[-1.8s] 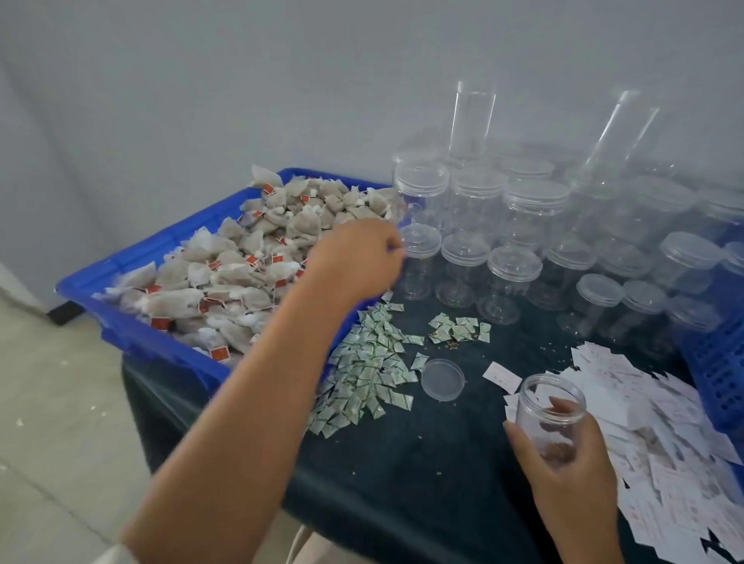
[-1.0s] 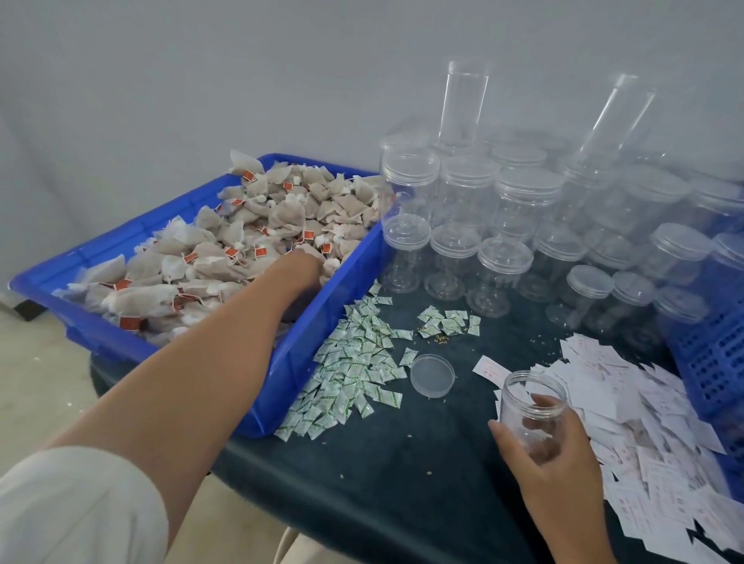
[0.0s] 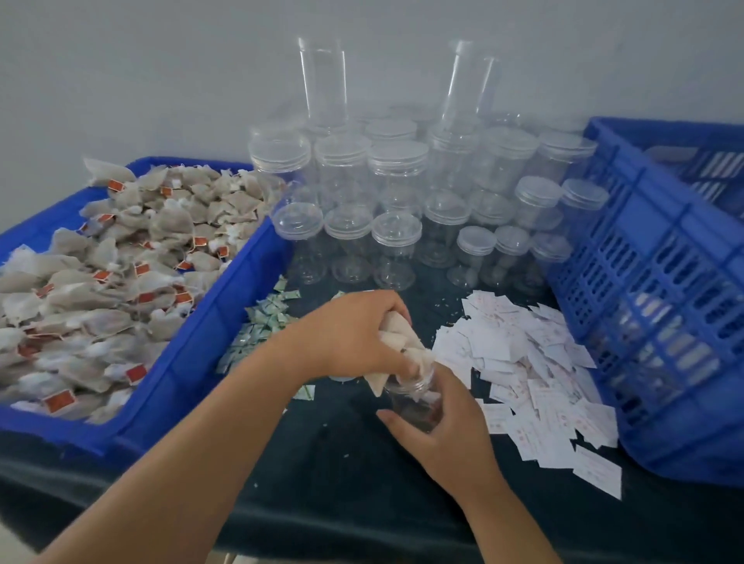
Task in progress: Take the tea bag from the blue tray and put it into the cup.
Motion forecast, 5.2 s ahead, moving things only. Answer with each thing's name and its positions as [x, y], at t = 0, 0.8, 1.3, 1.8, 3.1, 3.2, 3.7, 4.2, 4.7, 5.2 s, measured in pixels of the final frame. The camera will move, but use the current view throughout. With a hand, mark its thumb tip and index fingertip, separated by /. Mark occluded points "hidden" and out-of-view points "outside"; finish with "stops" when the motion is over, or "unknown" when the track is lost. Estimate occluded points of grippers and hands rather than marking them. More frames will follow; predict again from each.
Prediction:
small clear plastic jar: [414, 397] [419, 386] [425, 382] [421, 383] [418, 382] [416, 382] [422, 385] [421, 388] [419, 384] [417, 393]
bunch of white tea bags with red tags: [398, 348] [417, 371] [426, 384] [421, 388] [418, 388] [417, 387] [423, 393] [422, 401] [421, 398] [419, 404]
white tea bag with red tag: hidden hidden hidden hidden [175, 205] [211, 194] [413, 347] [420, 370] [417, 371] [421, 381]
left hand: [415, 367]/[410, 331] [427, 347]/[424, 322] [415, 334]/[432, 326] [202, 312]/[197, 330] [201, 212]/[170, 214] [219, 209]/[215, 200] [428, 357]/[417, 343] [419, 351]/[431, 339] [321, 365]/[322, 361] [422, 351]/[419, 328]
right hand: [380, 417]/[406, 375] [388, 407]/[415, 369] [393, 404]/[417, 373] [387, 412]/[412, 380] [383, 410]/[409, 380] [383, 412]/[408, 380] [389, 408]/[411, 377] [387, 409]/[410, 367] [388, 409]/[411, 372] [383, 412]/[408, 368]

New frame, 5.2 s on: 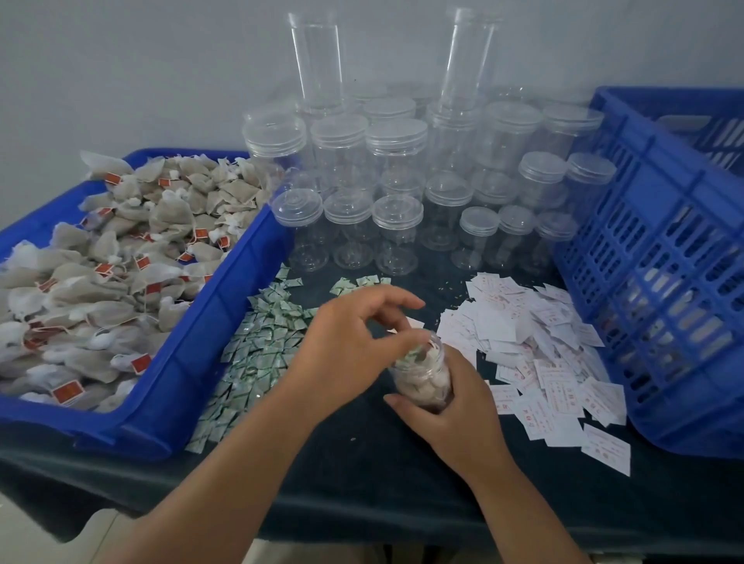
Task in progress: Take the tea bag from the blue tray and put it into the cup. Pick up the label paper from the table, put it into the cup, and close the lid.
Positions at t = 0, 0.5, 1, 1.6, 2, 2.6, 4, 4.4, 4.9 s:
small clear plastic jar: [422, 374] [459, 354] [456, 350] [442, 363] [449, 371] [435, 369] [419, 385] [431, 415] [423, 397]
clear round plastic lid: [350, 344] [350, 344] [350, 344] [350, 344] [350, 344] hidden [408, 361] [420, 374] [408, 363]
bunch of white tea bags with red tags: [424, 385] [460, 368] [457, 363] [442, 373] [440, 376] [437, 382] [422, 400] [435, 415] [427, 405]
white tea bag with red tag: [425, 363] [458, 344] [455, 341] hidden hidden hidden hidden hidden hidden
small green sachet: [416, 352] [460, 335] [455, 331] hidden hidden hidden hidden hidden hidden
white paper label with red print: [410, 324] [410, 324] [409, 294] [431, 325] [447, 344] [433, 350] hidden hidden hidden
left hand: [425, 331]/[421, 309] [396, 309]/[402, 298] [415, 293]/[409, 272] [451, 335]/[444, 314] [454, 373]/[443, 363] [436, 335]/[437, 289] [454, 382]/[429, 334] [462, 378]/[461, 369] [442, 387]/[413, 300]
right hand: [388, 394]/[412, 350] [422, 367]/[453, 340] [424, 363]/[449, 341] [406, 379]/[436, 341] [416, 379]/[432, 344] [399, 384]/[428, 342] [390, 401]/[405, 372] [401, 412]/[408, 396] [396, 418]/[404, 391]

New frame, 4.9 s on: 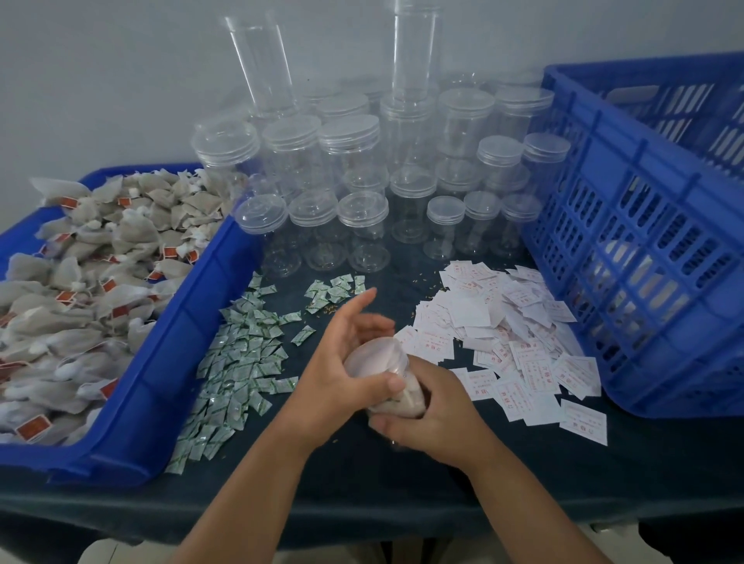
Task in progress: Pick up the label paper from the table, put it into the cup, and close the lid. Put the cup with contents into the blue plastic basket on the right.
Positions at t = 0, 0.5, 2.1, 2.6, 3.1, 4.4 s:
small clear plastic jar: [395, 393] [404, 391] outside hidden hidden hidden
clear round plastic lid: [375, 361] [395, 348] outside hidden hidden hidden
small clear plastic jar: [442, 231] [442, 231] [442, 231] [442, 231] [442, 231] [418, 235]
clear round plastic lid: [445, 209] [445, 209] [445, 209] [445, 209] [445, 209] [406, 223]
bunch of white tea bags with red tags: [400, 400] [401, 405] outside hidden hidden hidden
left hand: [409, 381]/[378, 297] [410, 368]/[390, 304] [681, 256]/[653, 236] [568, 278]/[576, 275] [551, 269]/[558, 267] [367, 314]/[361, 296]
right hand: [370, 417]/[377, 389] [388, 398]/[380, 373] outside unknown

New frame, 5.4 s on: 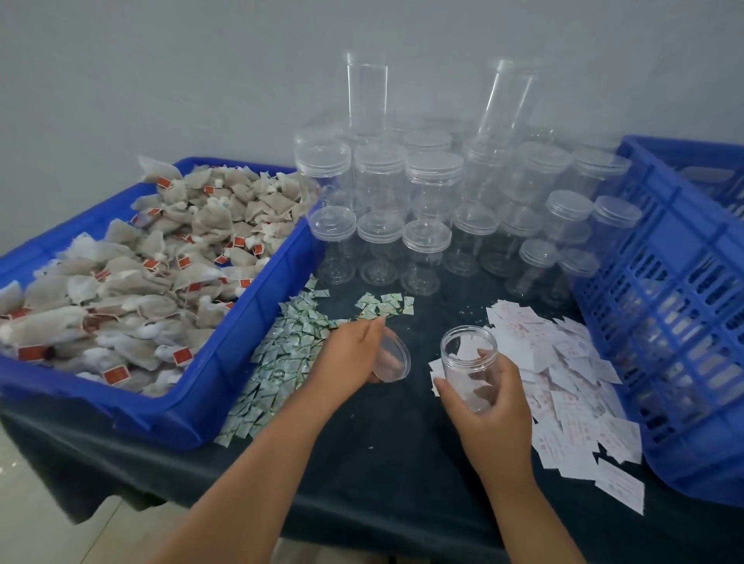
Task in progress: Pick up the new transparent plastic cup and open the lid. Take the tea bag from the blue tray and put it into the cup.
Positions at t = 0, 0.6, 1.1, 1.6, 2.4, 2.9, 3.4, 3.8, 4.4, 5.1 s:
small clear plastic jar: [470, 369] [449, 383] [446, 383] [452, 378] [445, 377] [440, 378] [438, 383] [443, 381] [454, 372] [451, 376]
bunch of white tea bags with red tags: hidden hidden hidden [231, 207] [360, 294] [361, 287] [417, 361] [433, 356] [448, 375] [455, 366]
pair of white tea bags with red tag: hidden hidden hidden hidden [346, 344] [378, 347] stops
left hand: [383, 316]/[394, 338] [286, 220]/[288, 240] [249, 284]/[256, 290] [221, 199]/[228, 215] [356, 290]/[351, 298] [361, 276]/[361, 287] [424, 356]/[418, 354] [449, 344]/[434, 325] [429, 413]/[407, 391] [450, 346]/[448, 353]
right hand: [434, 384]/[472, 356] [417, 412]/[445, 364] [413, 414]/[434, 374] [419, 406]/[442, 370] [416, 402]/[440, 370] [414, 404]/[437, 370] [411, 407]/[436, 371] [418, 398]/[441, 367] [429, 391]/[452, 367] [425, 396]/[450, 368]

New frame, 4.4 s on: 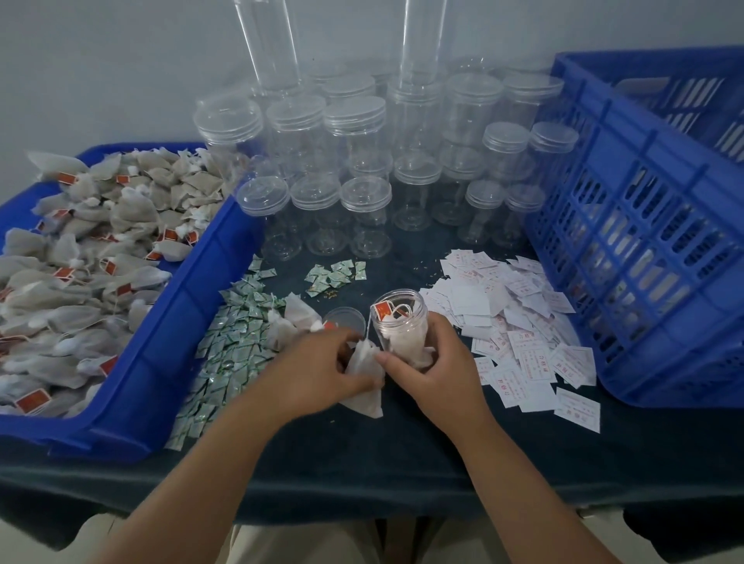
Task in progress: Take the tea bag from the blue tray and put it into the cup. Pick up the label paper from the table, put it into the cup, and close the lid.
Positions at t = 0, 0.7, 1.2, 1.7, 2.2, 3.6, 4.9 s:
small clear plastic jar: [403, 330] [401, 335] [402, 343] [408, 331] [405, 328] [469, 311] [430, 323]
bunch of white tea bags with red tags: [399, 335] [397, 325] [404, 344] [411, 336] [408, 333] [469, 319] [432, 334]
white paper label with red print: hidden hidden hidden hidden hidden [411, 313] [423, 302]
left hand: [384, 376]/[362, 357] [389, 305]/[388, 313] [402, 327]/[378, 364] [319, 269]/[328, 280] [326, 256]/[321, 250] [425, 314]/[412, 307] [441, 295]/[421, 251]
right hand: [378, 354]/[402, 325] [374, 360]/[400, 327] [373, 366]/[397, 332] [380, 355]/[406, 328] [377, 350]/[404, 326] [432, 315]/[462, 306] [399, 335]/[429, 305]

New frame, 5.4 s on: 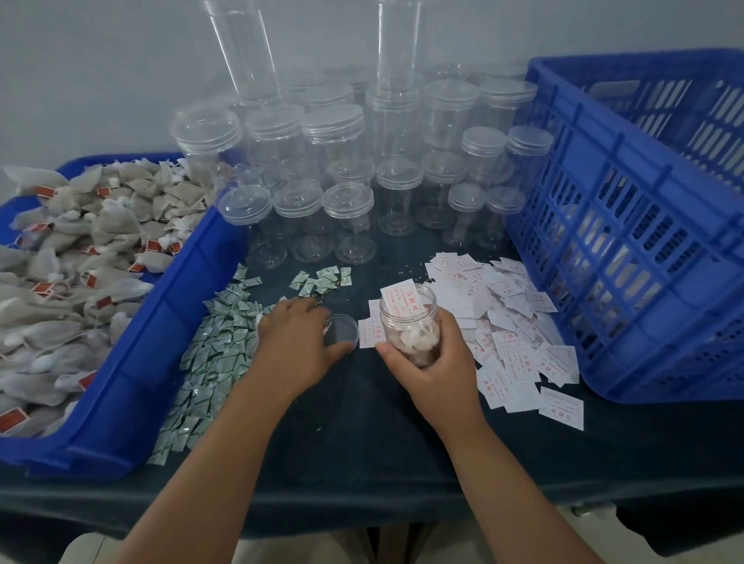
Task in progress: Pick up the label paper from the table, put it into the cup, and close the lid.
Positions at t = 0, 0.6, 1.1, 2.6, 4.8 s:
small clear plastic jar: [412, 326] [391, 342] [399, 374] [394, 380] outside
clear round plastic lid: [339, 333] [356, 298] [388, 336] [383, 339] outside
bunch of white tea bags with red tags: [413, 336] [394, 351] [405, 374] [396, 390] outside
white paper label with red print: [402, 300] [383, 318] hidden [384, 339] hidden
left hand: [351, 344]/[328, 321] [377, 297]/[381, 258] [429, 334]/[422, 331] [398, 363]/[400, 294] [447, 270]/[454, 283]
right hand: [382, 343]/[410, 310] [360, 364]/[386, 328] [374, 380]/[379, 361] [379, 386]/[368, 366] outside

